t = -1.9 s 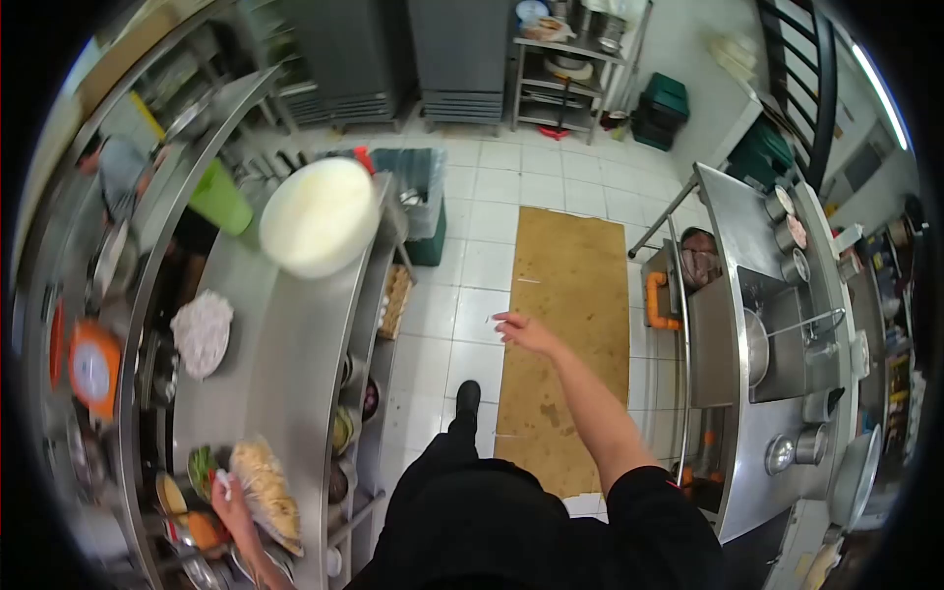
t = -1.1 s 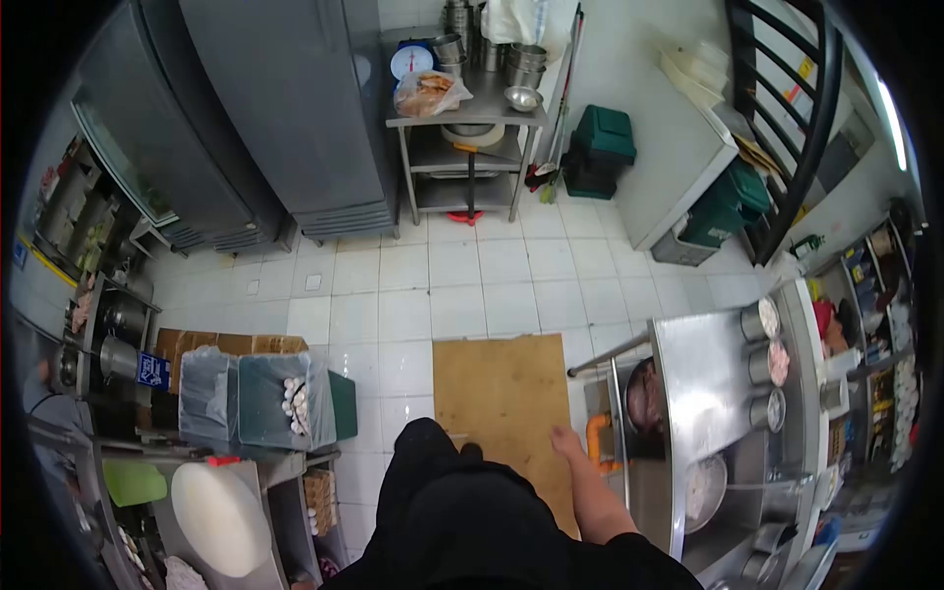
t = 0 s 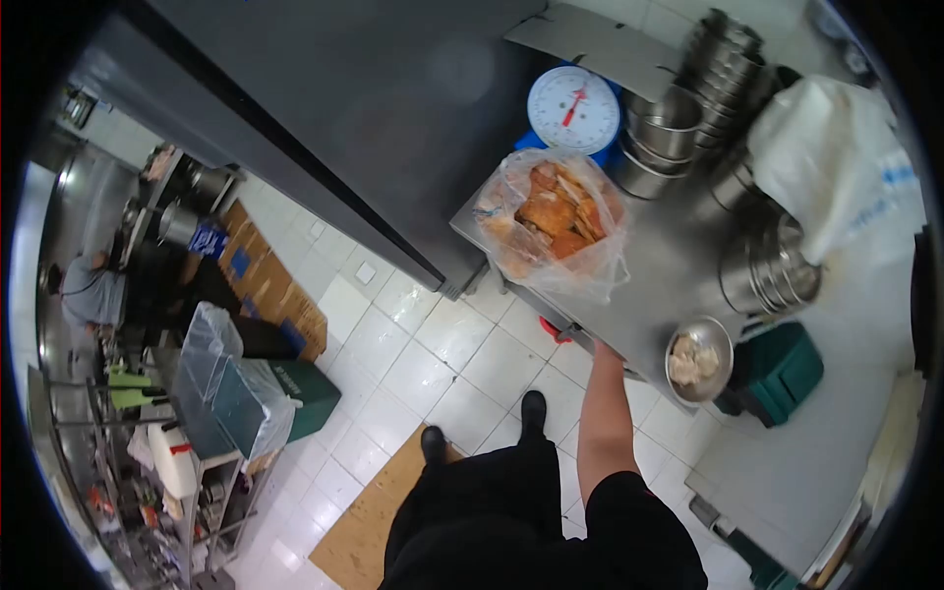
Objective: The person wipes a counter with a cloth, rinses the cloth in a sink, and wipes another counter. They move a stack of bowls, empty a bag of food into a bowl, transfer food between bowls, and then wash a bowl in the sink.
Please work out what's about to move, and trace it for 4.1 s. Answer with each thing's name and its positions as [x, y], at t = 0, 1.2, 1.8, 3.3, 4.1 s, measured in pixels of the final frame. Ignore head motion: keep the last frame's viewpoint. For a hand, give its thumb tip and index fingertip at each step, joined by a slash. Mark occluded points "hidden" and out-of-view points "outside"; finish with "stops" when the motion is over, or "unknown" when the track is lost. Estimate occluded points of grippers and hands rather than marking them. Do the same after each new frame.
stack of nested steel bowls: hidden [477, 427] [436, 431] [477, 438] [479, 417]
left hand: [350, 583]/[349, 582] [410, 479]/[402, 463] [415, 490]/[401, 485] [413, 464]/[402, 464] [412, 464]/[411, 459]
right hand: [605, 307]/[605, 299] [534, 460]/[531, 446] [504, 465]/[500, 450] [538, 476]/[534, 463] [531, 460]/[529, 448]

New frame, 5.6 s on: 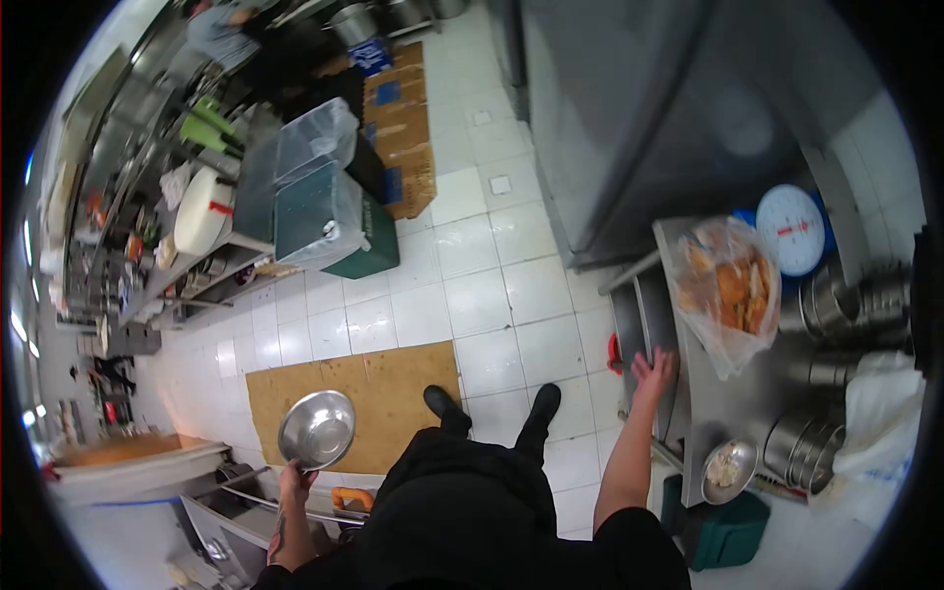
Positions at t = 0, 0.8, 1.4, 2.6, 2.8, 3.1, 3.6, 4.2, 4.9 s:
steel mixing bowl: [316, 429] [271, 451] [240, 436] [156, 265] stops
left hand: [297, 455]/[304, 452] [282, 469]/[285, 468] [253, 448]/[253, 448] [151, 288]/[155, 293] [144, 278]/[146, 279] [160, 246]/[159, 238] [164, 237]/[166, 233] [156, 236]/[164, 233] [152, 233]/[157, 228]
right hand: [662, 352]/[663, 347] [403, 315]/[408, 312] [163, 306]/[165, 305] [158, 237]/[160, 238] [152, 235]/[154, 236] [136, 233]/[139, 234] [170, 240]/[170, 234] [169, 238]/[170, 236] [176, 239]/[186, 241]

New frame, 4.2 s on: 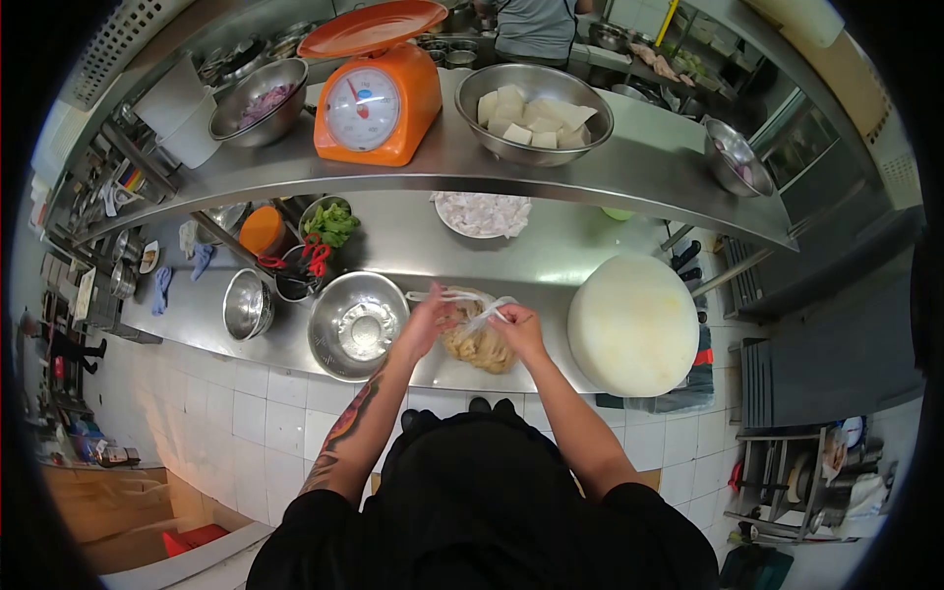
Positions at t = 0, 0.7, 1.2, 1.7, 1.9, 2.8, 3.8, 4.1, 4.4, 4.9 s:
steel mixing bowl: [358, 326] [358, 326] [358, 326] [398, 340] [395, 337] [389, 333] stops
clear plastic food bag: [478, 335] [496, 322] [436, 290] [379, 331] [386, 334] [372, 320] [362, 306] [375, 266] [352, 270] [336, 257]
left hand: [435, 285]/[450, 285] [476, 293]/[485, 286] [315, 336]/[312, 320] [368, 362]/[336, 333] [362, 363]/[336, 336] [337, 281]/[335, 285] [342, 276]/[331, 250] [349, 265]/[338, 219] [331, 258]/[334, 234] [301, 249]/[303, 223]
right hand: [490, 316]/[492, 313] [546, 342]/[530, 342] [459, 280]/[432, 281] [393, 332]/[402, 312] [420, 335]/[433, 321] [398, 291]/[405, 308] [388, 334]/[408, 287] [383, 295]/[385, 278] [388, 287]/[401, 266] [373, 271]/[381, 251]

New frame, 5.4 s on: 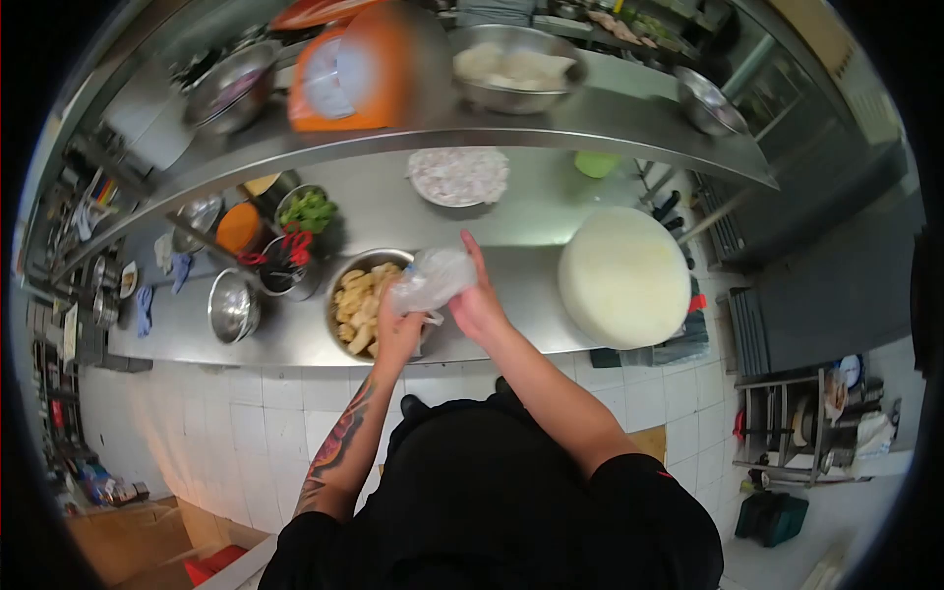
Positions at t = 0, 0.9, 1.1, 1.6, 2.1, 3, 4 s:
steel mixing bowl: [376, 304] [376, 304] [376, 304] [378, 308] [317, 393] [278, 375] [196, 376]
left hand: [427, 301]/[416, 271] [556, 338]/[556, 330] [464, 367]/[462, 361] [380, 393]/[369, 378] [322, 531]/[323, 527] [388, 574]/[394, 567] [129, 471]/[131, 470]
right hand: [454, 264]/[451, 236] [730, 233]/[738, 238] [722, 246]/[719, 240] [411, 330]/[408, 327] [357, 409]/[353, 390] [290, 385]/[292, 379] [200, 387]/[205, 388]

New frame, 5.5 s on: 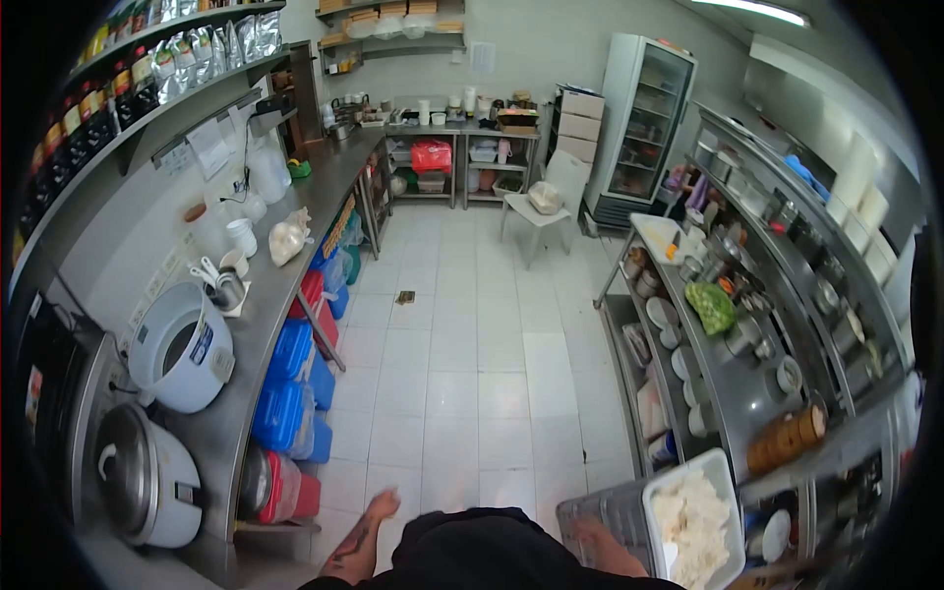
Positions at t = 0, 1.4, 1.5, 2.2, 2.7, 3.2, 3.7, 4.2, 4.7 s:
left hand: [400, 497]/[393, 488] [382, 267]/[382, 275] [384, 250]/[384, 257] [414, 175]/[412, 179] [396, 141]/[396, 140] stops
right hand: [576, 523]/[569, 522] [493, 189]/[492, 192] [493, 199]/[493, 202] [493, 185]/[494, 188] [470, 132]/[476, 131] [465, 138]/[477, 134] stops

